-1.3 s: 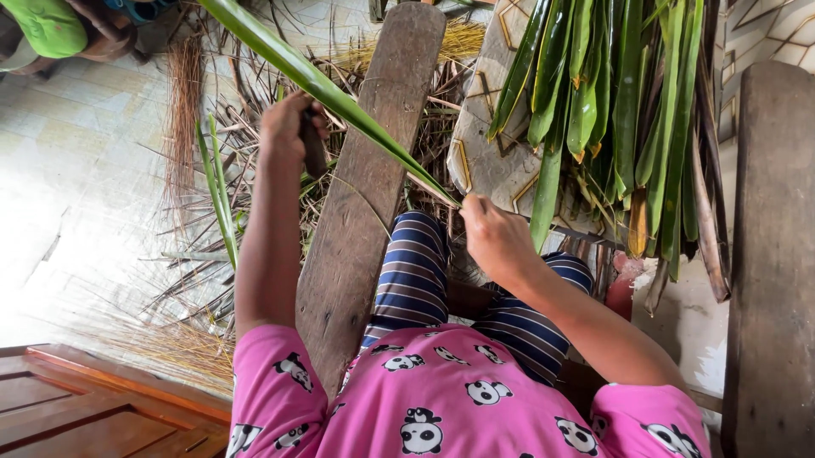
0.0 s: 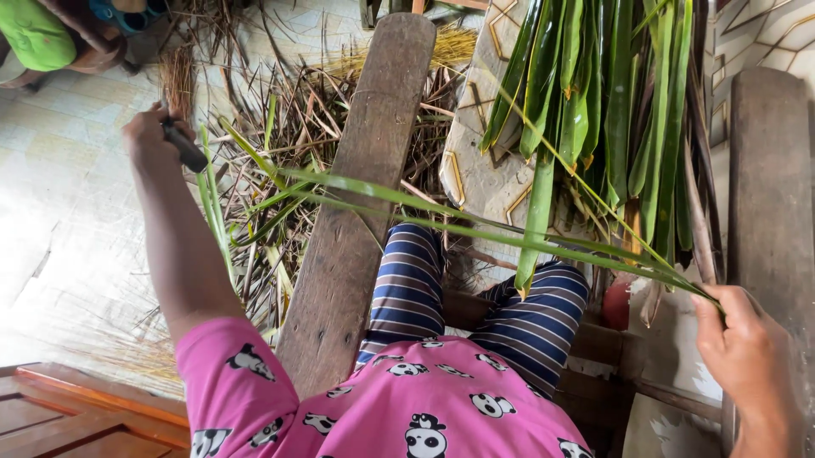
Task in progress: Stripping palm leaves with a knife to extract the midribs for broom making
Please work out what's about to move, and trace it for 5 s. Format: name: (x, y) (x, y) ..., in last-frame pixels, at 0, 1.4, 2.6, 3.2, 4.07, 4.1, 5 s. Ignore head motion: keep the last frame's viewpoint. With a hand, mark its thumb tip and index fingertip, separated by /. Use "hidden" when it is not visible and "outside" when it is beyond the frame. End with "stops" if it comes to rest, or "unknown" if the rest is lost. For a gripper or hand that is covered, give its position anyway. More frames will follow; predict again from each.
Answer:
small dark-handled knife: (182, 144) (465, 253) (314, 149) (413, 238) (388, 225) (387, 226) (343, 205)
palm leaf with yellow midrib: (560, 191) (704, 142) (501, 96) (405, 106) (368, 117) (368, 117) (374, 138)
green palm leaf strip: (420, 211) (391, 192) (283, 118) (250, 208) stops
left hand: (168, 108)/(169, 103) (471, 259)/(470, 251) (342, 89)/(322, 71) (433, 203)/(441, 187) (409, 186)/(414, 178) (409, 185)/(414, 178) (359, 160)/(364, 151)
right hand: (691, 299)/(698, 296) (601, 204)/(588, 202) (513, 198)/(499, 197) (454, 199)/(449, 196) (439, 214)/(431, 211) (439, 213)/(432, 210) (464, 219)/(460, 215)

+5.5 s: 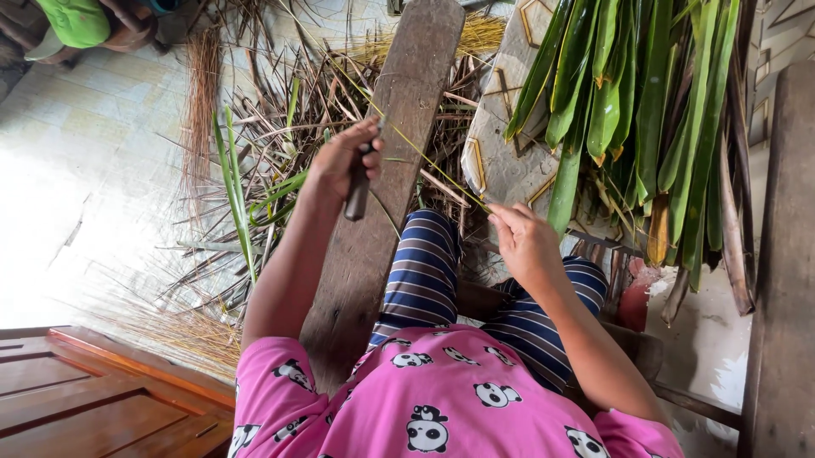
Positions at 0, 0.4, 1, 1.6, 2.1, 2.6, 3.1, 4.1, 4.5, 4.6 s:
small dark-handled knife: (362, 176) (333, 145) (278, 143) (270, 134) (302, 150) (415, 191) (388, 172) (412, 208) (385, 176) (368, 163)
palm leaf with yellow midrib: (395, 131) (400, 142) (427, 165) (470, 187) (516, 122) (400, 84) (374, 84) (385, 98) (387, 100) (390, 109)
left hand: (376, 128)/(382, 117) (338, 102)/(340, 94) (278, 96)/(278, 85) (266, 92)/(268, 84) (299, 106)/(306, 95) (438, 141)/(444, 129) (401, 123)/(405, 118) (434, 164)/(439, 152) (398, 126)/(403, 118) (378, 112)/(381, 106)
right hand: (491, 221)/(485, 211) (520, 238)/(514, 227) (613, 274)/(603, 256) (659, 294)/(646, 273) (630, 243)/(629, 221) (459, 144)/(451, 135) (455, 160)/(447, 158) (477, 169)/(474, 161) (476, 177)/(472, 173) (480, 183)/(475, 178)

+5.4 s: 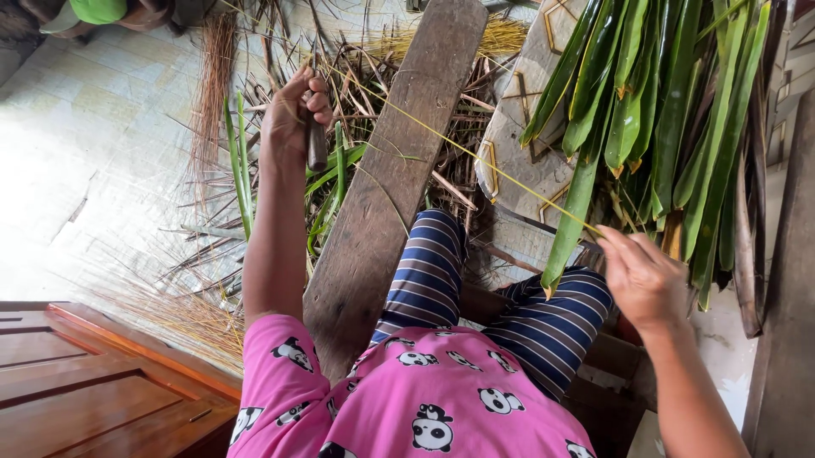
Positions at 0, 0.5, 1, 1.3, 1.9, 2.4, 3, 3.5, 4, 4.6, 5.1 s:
small dark-handled knife: (315, 125) (276, 107) (230, 129) (350, 163) (393, 197) (397, 212) (374, 191) (386, 217) (351, 164) (350, 180) (412, 214)
palm leaf with yellow midrib: (452, 142) (666, 181) (680, 219) (693, 258) (515, 227) (524, 248) (529, 248) (530, 250) (527, 251) (541, 253) (537, 250)
left hand: (312, 76)/(312, 61) (266, 62)/(263, 54) (279, 123)/(281, 123) (376, 115)/(381, 101) (410, 160)/(419, 146) (414, 172)/(422, 158) (392, 146)/(395, 134) (408, 169)/(412, 164) (375, 131)/(373, 123) (372, 130)/(378, 136) (425, 176)/(433, 162)
right hand: (603, 243)/(604, 232) (803, 294)/(784, 286) unknown

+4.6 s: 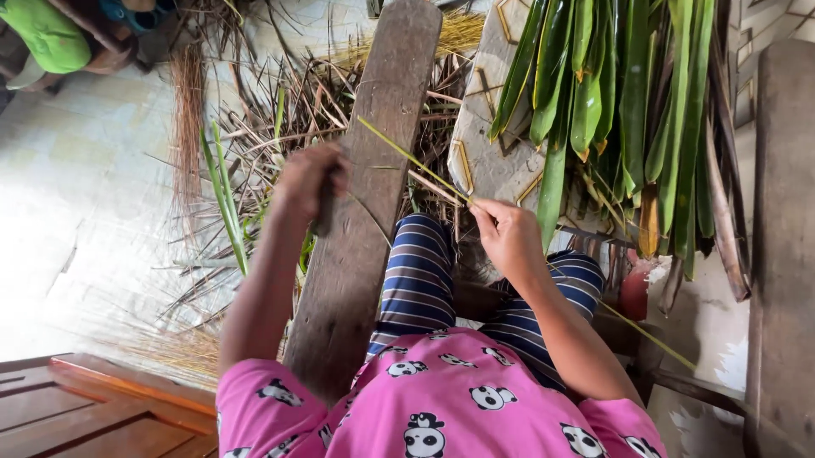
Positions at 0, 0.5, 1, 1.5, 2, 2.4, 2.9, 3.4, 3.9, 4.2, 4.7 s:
small dark-handled knife: (325, 197) (390, 223) (398, 229) (348, 197) (316, 193) (356, 209) (266, 164) (367, 216) (203, 371) (220, 397) (224, 391)
palm leaf with yellow midrib: (522, 244) (518, 242) (530, 254) (506, 263) (515, 261) (519, 267) (546, 288) (429, 215) hidden hidden hidden
palm leaf with yellow midrib: hidden hidden hidden hidden hidden hidden hidden hidden (685, 126) (685, 111) (674, 110)
left hand: (338, 145)/(346, 150) (398, 183)/(404, 168) (408, 187)/(416, 172) (355, 153)/(359, 145) (321, 147)/(331, 155) (373, 163)/(379, 157) (256, 125)/(247, 117) (377, 222)/(377, 214) (203, 348)/(195, 350) (218, 369)/(207, 378) (214, 358)/(209, 375)
right hand: (472, 212)/(467, 208) (469, 202)/(465, 191) (462, 208)/(458, 198) (452, 227)/(446, 221) (469, 222)/(464, 218) (464, 222)/(457, 216) (478, 239)/(474, 232) (457, 239)/(445, 229) (636, 189)/(658, 190) (617, 172)/(635, 172) (681, 185)/(684, 183)

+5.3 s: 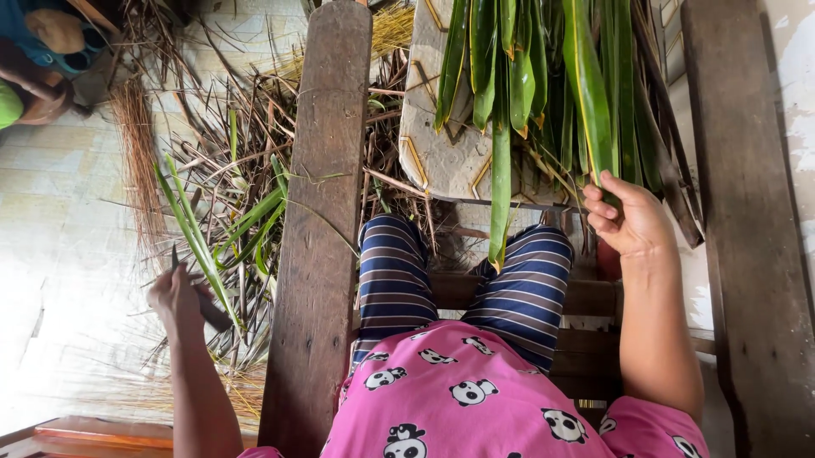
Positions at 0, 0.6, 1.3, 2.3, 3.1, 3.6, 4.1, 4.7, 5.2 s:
small dark-handled knife: (201, 299) (368, 256) (350, 265) (314, 224) (211, 190) (177, 183) (157, 182) (271, 232) (385, 165)
palm leaf with yellow midrib: (586, 76) (354, 93) (294, 112) (253, 143) (319, 168) (368, 164) (399, 161) (395, 104) outside
green palm leaf strip: hidden hidden hidden hidden hidden hidden hidden (398, 152) (276, 230)
left hand: (184, 268)/(200, 278) (379, 230)/(393, 216) (360, 231)/(372, 215) (312, 179)/(314, 170) (203, 157)/(204, 157) (162, 150)/(167, 146) (130, 156)/(143, 152) (304, 171)/(293, 135) (396, 174)/(388, 166)
right hand: (600, 177)/(607, 183) (454, 189)/(460, 194) (390, 194)/(403, 192) (392, 222)/(399, 214) (520, 234)/(521, 221) unknown

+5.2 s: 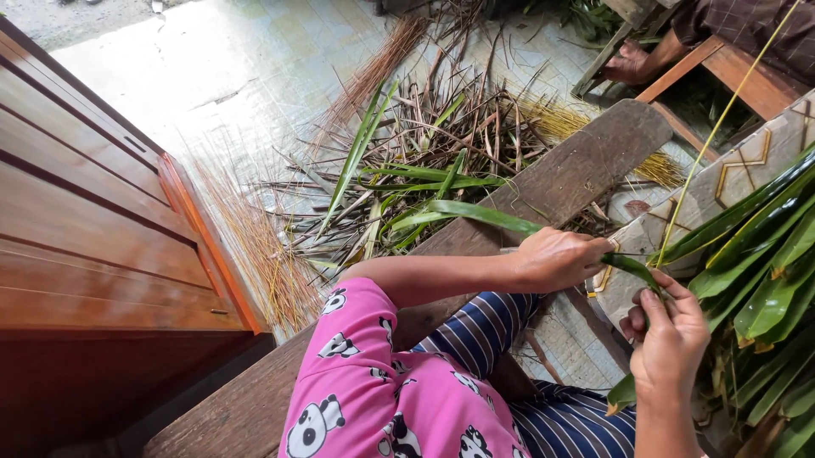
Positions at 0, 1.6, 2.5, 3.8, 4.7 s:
small dark-handled knife: (599, 252) (540, 90) (536, 286) (492, 160) (446, 118)
palm leaf with yellow midrib: (719, 121) hidden (598, 175) (558, 188) (647, 340)
green palm leaf strip: (497, 218) (595, 50) (498, 121) stops
left hand: (601, 267)/(599, 255) (551, 105)/(542, 75) (577, 273)/(594, 263) (524, 133)/(529, 123) (467, 84)/(470, 75)

